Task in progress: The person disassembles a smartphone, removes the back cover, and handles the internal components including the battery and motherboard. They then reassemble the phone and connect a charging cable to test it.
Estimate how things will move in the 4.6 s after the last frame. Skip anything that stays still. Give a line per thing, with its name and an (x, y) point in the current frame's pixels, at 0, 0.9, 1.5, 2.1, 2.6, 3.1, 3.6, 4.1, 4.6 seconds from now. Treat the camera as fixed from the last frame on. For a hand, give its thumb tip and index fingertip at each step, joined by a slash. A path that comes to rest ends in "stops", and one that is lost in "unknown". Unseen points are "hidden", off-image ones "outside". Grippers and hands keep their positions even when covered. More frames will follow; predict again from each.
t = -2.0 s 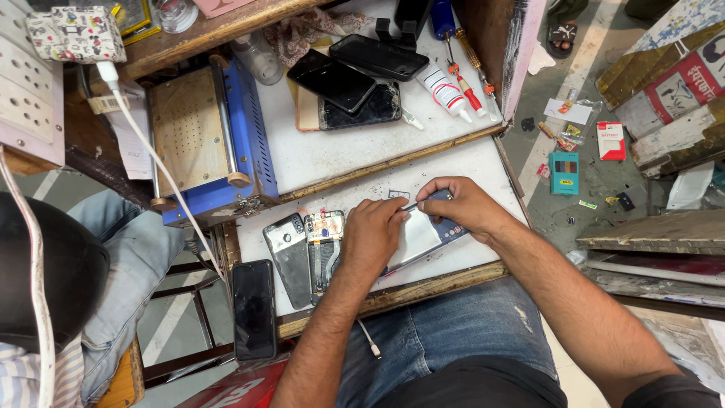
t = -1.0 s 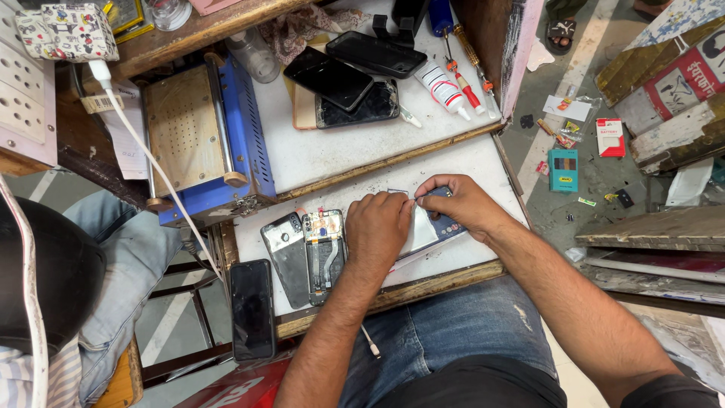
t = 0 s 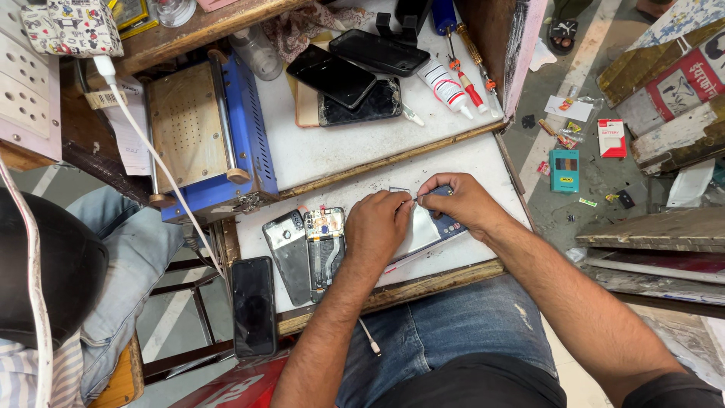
left hand: (411, 206)/(406, 199) (411, 209)/(408, 205) (413, 206)/(411, 199) (412, 204)/(412, 197) (412, 206)/(409, 200) (415, 208)/(411, 199) (419, 207)/(408, 197) (423, 266)/(405, 216) (423, 263)/(408, 216)

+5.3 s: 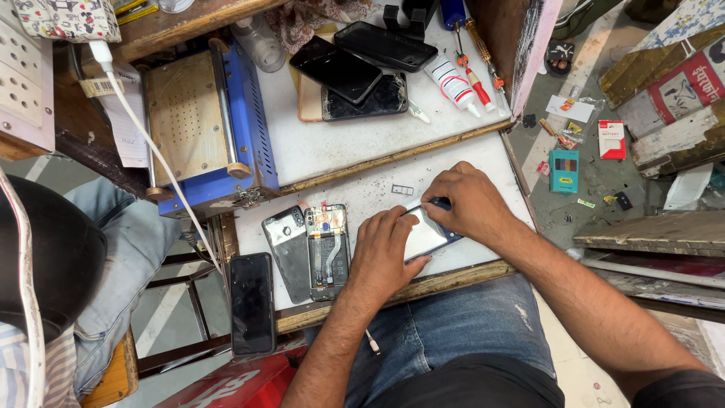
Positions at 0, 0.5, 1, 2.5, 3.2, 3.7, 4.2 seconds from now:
left hand: (427, 262)/(413, 217) (427, 262)/(412, 219) (427, 261)/(411, 215) (429, 261)/(412, 213) (424, 204)/(421, 198) stops
right hand: (427, 211)/(429, 202) (425, 211)/(427, 202) (428, 208)/(424, 197) (433, 206)/(427, 192) stops

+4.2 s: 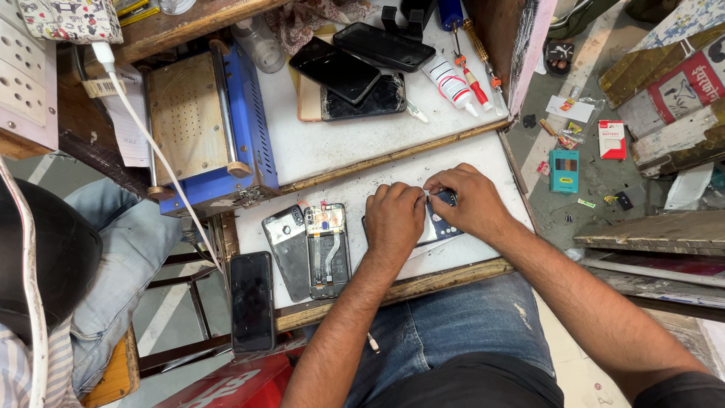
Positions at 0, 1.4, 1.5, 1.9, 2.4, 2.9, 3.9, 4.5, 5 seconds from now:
dark blue phone midframe with silver centre: (428, 226) (424, 222) (423, 222) (416, 224) (415, 226) (407, 227) (421, 227) (424, 223) (433, 224)
left hand: (423, 201)/(419, 196) (417, 202)/(418, 195) (417, 202)/(419, 194) (410, 206)/(411, 193) (404, 202)/(403, 193) (392, 210)/(391, 202) (413, 220)/(412, 212) (416, 211)/(413, 206) (426, 205)/(420, 203)
right hand: (434, 200)/(430, 188) (437, 199)/(432, 193) (437, 199)/(432, 193) (436, 202)/(432, 194) (426, 212)/(423, 202) (424, 211)/(424, 203) (430, 213)/(425, 207) (436, 204)/(434, 192) (434, 202)/(435, 193)

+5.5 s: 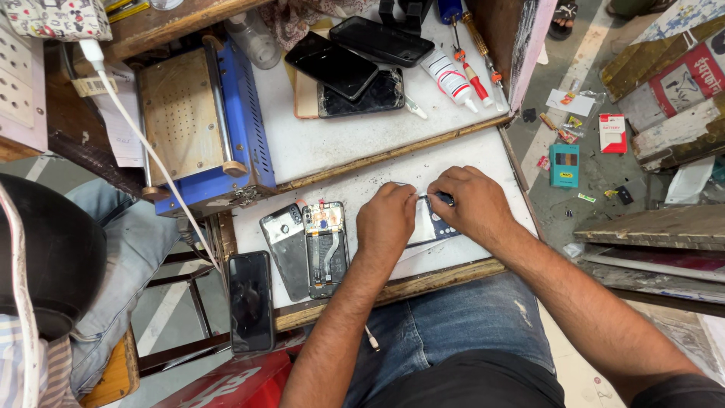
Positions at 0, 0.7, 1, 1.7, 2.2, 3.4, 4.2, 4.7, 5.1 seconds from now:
opened smartphone with exposed motherboard and printed screen film: (325, 249) (325, 249) (325, 249) (325, 249) (325, 249) (328, 246) (320, 256) (343, 234) (408, 222)
left hand: (417, 197)/(413, 192) (423, 199)/(420, 196) (416, 201)/(418, 193) (419, 200)/(418, 193) (402, 207)/(403, 196) (336, 251)/(296, 228) (297, 246)/(300, 225) (340, 218)/(339, 209) (420, 228)/(426, 211)
right hand: (432, 200)/(433, 191) (435, 199)/(434, 190) (437, 198)/(434, 190) (432, 199)/(433, 190) (431, 203)/(428, 191) (476, 192)/(470, 179) (479, 206)/(472, 193) (479, 204)/(473, 190) (456, 245)/(455, 186)

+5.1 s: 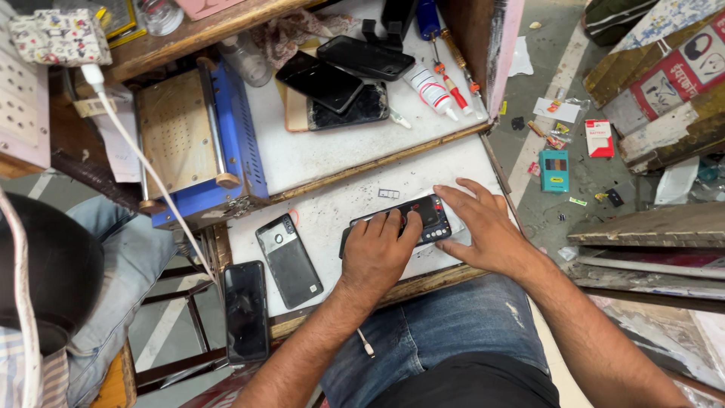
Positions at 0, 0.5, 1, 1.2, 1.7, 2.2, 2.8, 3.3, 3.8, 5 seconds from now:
dark blue phone midframe with silver centre: (413, 240) hidden hidden hidden hidden hidden hidden hidden (413, 213) (410, 225)
opened smartphone with exposed motherboard and printed screen film: (394, 226) (398, 226) (400, 228) (400, 228) (399, 228) (404, 227) (408, 228) (402, 235) (407, 240) (408, 241)
left hand: (406, 230)/(410, 214) (422, 231)/(424, 216) (423, 236)/(428, 216) (421, 238)/(422, 211) (429, 248)/(418, 207) (413, 254)/(418, 211) (414, 240)/(417, 201) (412, 219)/(410, 205) (411, 225)/(408, 212) (405, 241)/(403, 227)
right hand: (442, 247)/(438, 190) (443, 249)/(440, 189) (444, 250)/(438, 190) (444, 251)/(437, 190) (444, 252)/(437, 192) (442, 253)/(431, 226) (432, 253)/(433, 228) (431, 247)/(431, 222) (428, 225)/(425, 209) (436, 231)/(433, 219)

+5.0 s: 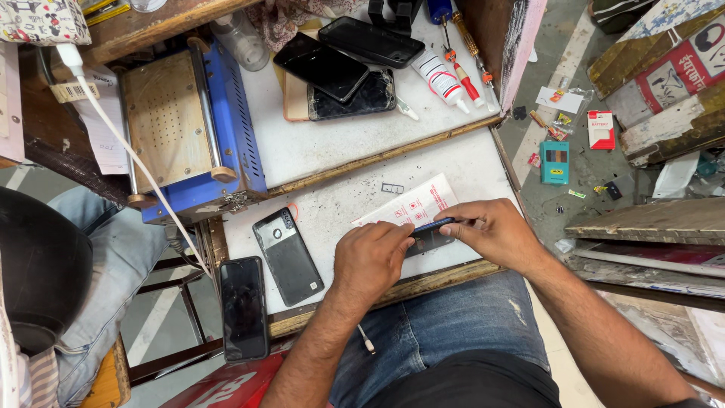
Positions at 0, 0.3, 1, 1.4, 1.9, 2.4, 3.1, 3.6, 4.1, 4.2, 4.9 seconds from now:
dark blue phone midframe with silver centre: (421, 229) (419, 221) hidden hidden hidden hidden hidden hidden hidden hidden (408, 199)
opened smartphone with exposed motherboard and printed screen film: (415, 241) (416, 240) (381, 212) (383, 202) (390, 189) (392, 192) (390, 193) (400, 192) (394, 200) (394, 203) (405, 215)
left hand: (412, 242)/(411, 227) (409, 235)/(405, 222) (396, 249)/(368, 169) (396, 247)/(372, 150) (400, 236)/(381, 138) (403, 237)/(382, 140) (401, 235)/(382, 141) (409, 238)/(396, 140) (415, 260)/(382, 145) (416, 261)/(383, 145) (398, 222)/(390, 200)
right hand: (444, 231)/(441, 218) (440, 223)/(433, 203) (418, 218)/(412, 165) (423, 219)/(423, 154) (427, 210)/(417, 164) (421, 216)/(423, 165) (420, 214)/(424, 170) (427, 218)/(434, 168) (430, 230)/(444, 160) (431, 227)/(442, 161) (434, 215)/(432, 177)

